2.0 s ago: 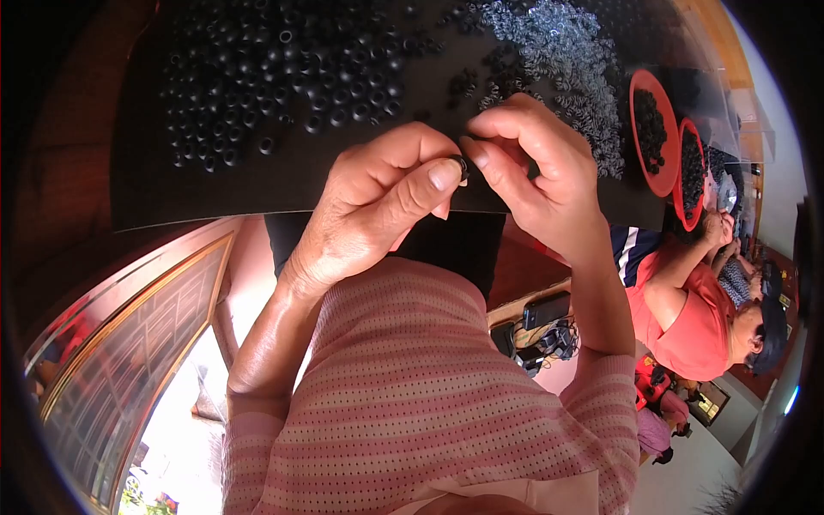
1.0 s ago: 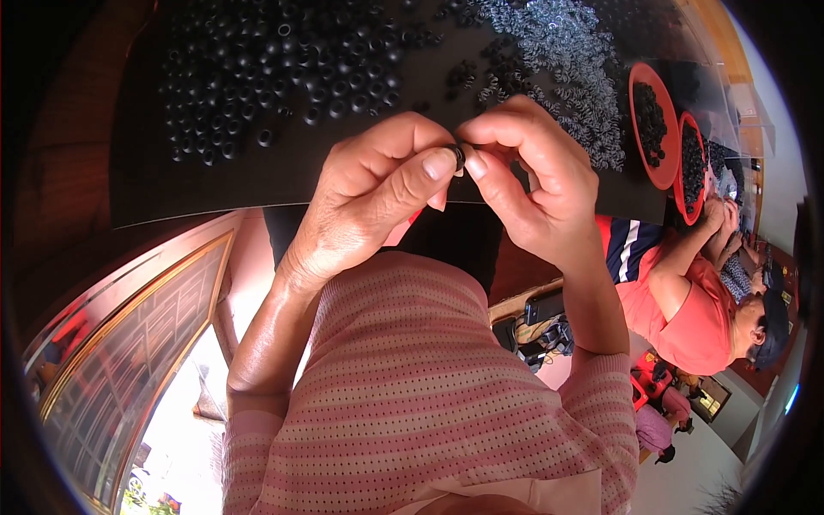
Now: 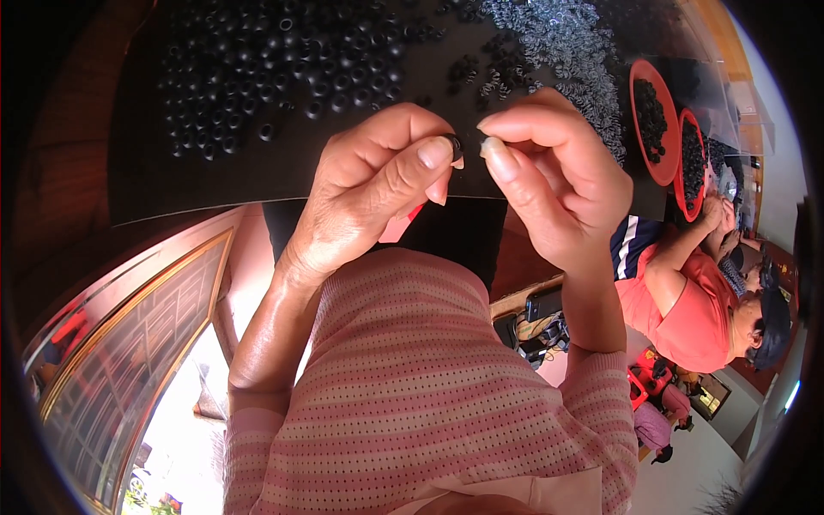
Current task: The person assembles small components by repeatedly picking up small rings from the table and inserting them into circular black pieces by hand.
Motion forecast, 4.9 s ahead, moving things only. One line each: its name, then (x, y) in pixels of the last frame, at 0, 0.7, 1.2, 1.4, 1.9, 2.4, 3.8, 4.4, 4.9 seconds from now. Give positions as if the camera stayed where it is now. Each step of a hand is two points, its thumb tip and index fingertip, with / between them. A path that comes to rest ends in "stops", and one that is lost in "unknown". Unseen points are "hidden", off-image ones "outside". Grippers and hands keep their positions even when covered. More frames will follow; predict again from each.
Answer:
round black plastic housing: (455, 147) (460, 143) (467, 143) (458, 143) (424, 160) (424, 160) (428, 165) (443, 191) (446, 194)
small black plastic insert: (484, 144) (476, 141) (477, 145) (467, 150) (457, 145) (442, 148) (441, 169) hidden hidden
left hand: (439, 135)/(457, 148) (448, 132)/(459, 151) (455, 134)/(465, 152) (449, 137)/(462, 153) (416, 153)/(433, 169) (411, 151)/(430, 168) (419, 140)/(426, 167) (435, 155)/(419, 202) (452, 161)/(428, 214)
right hand: (492, 145)/(492, 129) (489, 154)/(490, 133) (491, 158)/(489, 141) (482, 159)/(479, 142) (473, 155)/(465, 140) (463, 155)/(457, 136) (446, 182)/(463, 167) (437, 207)/(436, 176) (428, 205)/(458, 191)

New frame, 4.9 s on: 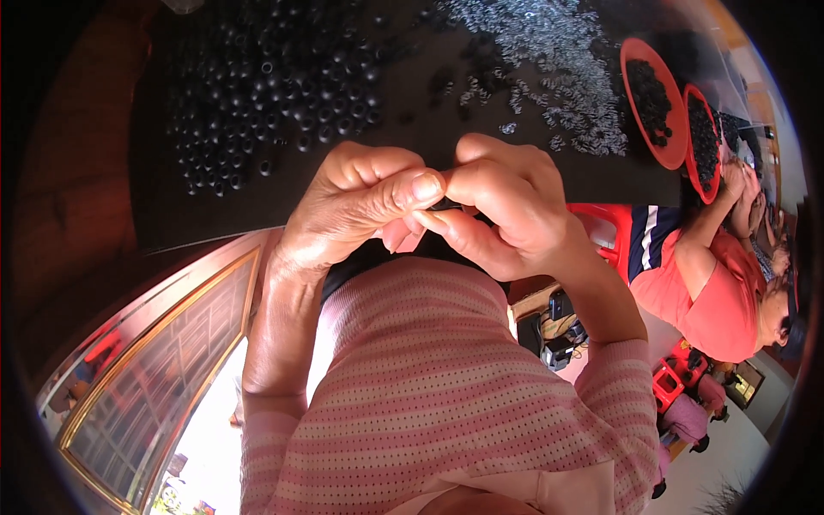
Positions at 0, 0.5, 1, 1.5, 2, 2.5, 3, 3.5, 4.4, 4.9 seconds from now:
left hand: (438, 173)/(426, 224) (429, 167)/(418, 223) (395, 113)/(421, 161) (453, 158)/(441, 198) (469, 193)/(449, 219) (481, 211)/(441, 222) (481, 210)/(447, 224) (485, 206)/(439, 218) (480, 217)/(451, 225) (480, 208)/(457, 221)
right hand: (429, 216)/(453, 200) (654, 106)/(661, 94) (586, 108)/(585, 92) (548, 138)/(557, 119) (496, 93)/(516, 62) (376, 142)/(348, 82) outside (403, 12)/(362, 1) (509, 105)/(528, 66) (505, 75)/(507, 57)

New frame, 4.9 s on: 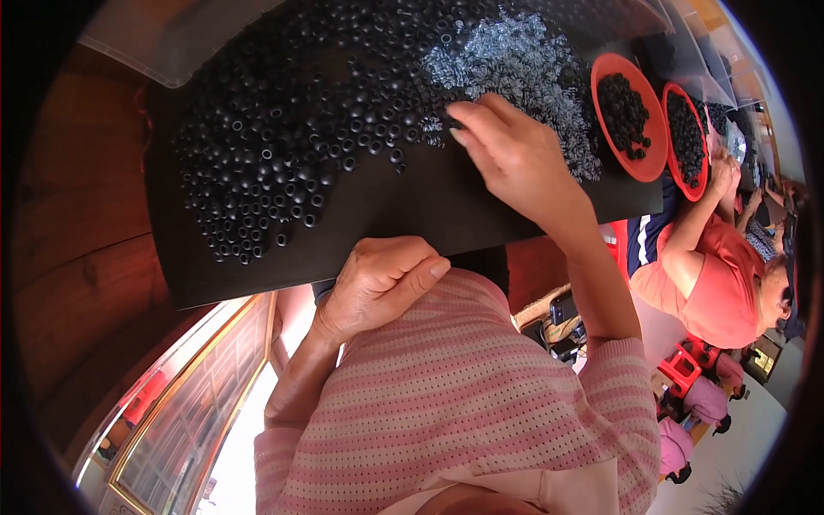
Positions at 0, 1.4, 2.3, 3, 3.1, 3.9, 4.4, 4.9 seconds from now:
round black plastic housing: hidden hidden (412, 139) (429, 177) (431, 182) (443, 188) (409, 201) (410, 209)
left hand: (446, 263)/(429, 273) (453, 265)/(433, 270) (458, 247)/(443, 247) (413, 174)/(422, 187) (415, 171)/(427, 189) (431, 172)/(450, 206) (416, 200)/(419, 203) (397, 202)/(425, 210)
right hand: (462, 135)/(463, 117) (488, 124)/(488, 117) (430, 148)/(424, 132) (439, 183)/(446, 167) (438, 188)/(445, 173) (458, 196)/(458, 189) (462, 171)/(461, 161) (446, 207)/(439, 182)

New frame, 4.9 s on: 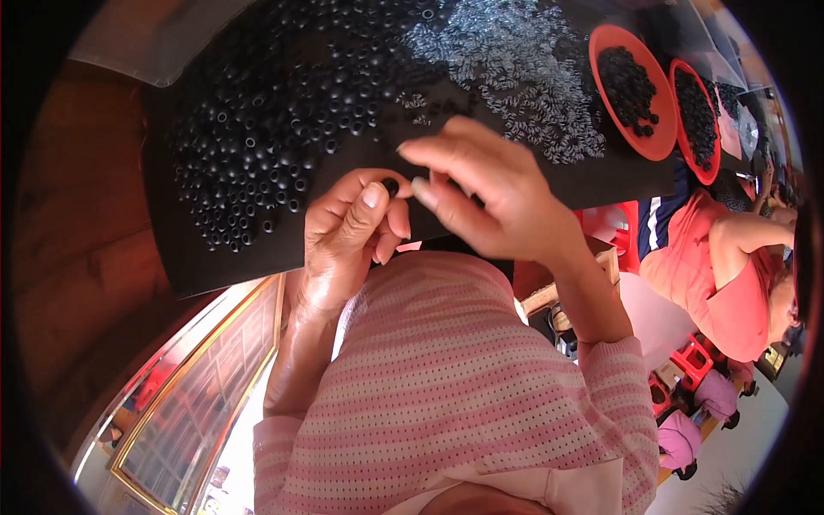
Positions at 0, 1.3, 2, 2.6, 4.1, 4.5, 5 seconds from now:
round black plastic housing: (389, 187) (424, 200) stops
left hand: (372, 179)/(407, 188) (423, 200)/(428, 202) (423, 203)/(426, 205) (425, 206)/(427, 208) (422, 208)/(426, 205) (420, 206)/(426, 203) (420, 201)/(426, 201)
right hand: (426, 183)/(416, 155) (494, 105)/(483, 91) (512, 104)/(501, 90) (520, 107)/(503, 89) (506, 73)/(497, 64) (549, 156)/(543, 146) (539, 146)/(535, 138)

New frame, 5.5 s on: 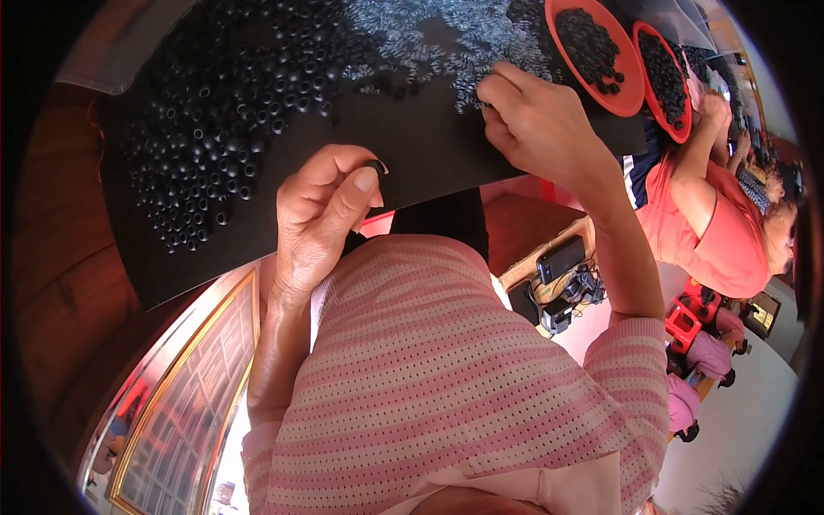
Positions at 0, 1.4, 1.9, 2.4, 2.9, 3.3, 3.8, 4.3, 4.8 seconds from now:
round black plastic housing: (373, 169) (341, 158) (350, 175) (346, 169) (346, 163) (355, 163) (368, 172) (371, 167) (369, 165)
small black plastic insert: hidden hidden hidden (350, 90) (371, 140) (377, 163) (377, 172) (386, 167) (382, 156)
left hand: (370, 169)/(378, 170) (320, 155)/(348, 151) (332, 168)/(361, 172) (324, 163)/(356, 167) (320, 157)/(356, 161) (330, 156)/(363, 159) (348, 165)/(379, 169) (350, 159)/(379, 161) (349, 157)/(375, 161)
right hand: (500, 109)/(497, 99) (375, 157)/(347, 110) (402, 78)/(382, 62) (363, 95)/(359, 83) (387, 143)/(373, 127) (393, 161)/(379, 146) (382, 182)/(375, 151) (401, 169)/(393, 150) (394, 160)/(386, 146)

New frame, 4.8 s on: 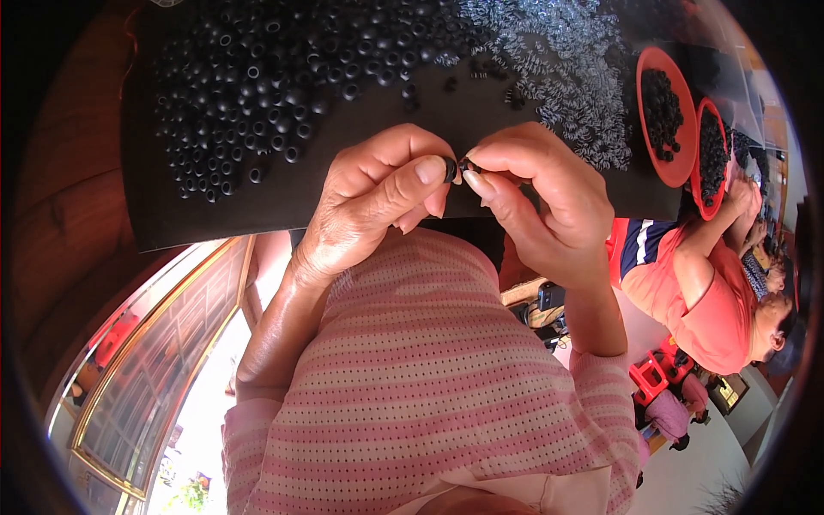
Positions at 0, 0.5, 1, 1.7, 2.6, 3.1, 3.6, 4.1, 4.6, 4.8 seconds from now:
round black plastic housing: (448, 169) (451, 175) (450, 179) (450, 197) hidden hidden hidden hidden hidden hidden
small black plastic insert: (467, 166) (463, 184) (459, 189) hidden hidden hidden hidden hidden hidden hidden
round black plastic housing: hidden hidden hidden hidden hidden hidden hidden hidden (414, 85) (435, 89)
left hand: (433, 156)/(451, 164) (435, 161)/(458, 173) (437, 163)/(454, 181) (439, 173)/(433, 208) (437, 167)/(437, 215) (456, 187)/(443, 213) (462, 195)/(448, 212) (461, 199)/(449, 212) (461, 190)/(450, 214) (466, 189)/(457, 211)
right hand: (476, 173)/(477, 158) (454, 189)/(473, 173) (450, 195)/(468, 179) (439, 215)/(444, 172) (670, 113)/(679, 111) (584, 89)/(583, 70) (529, 78)/(524, 68) (490, 73)/(480, 60) (442, 97)/(419, 76) (453, 99)/(445, 79)

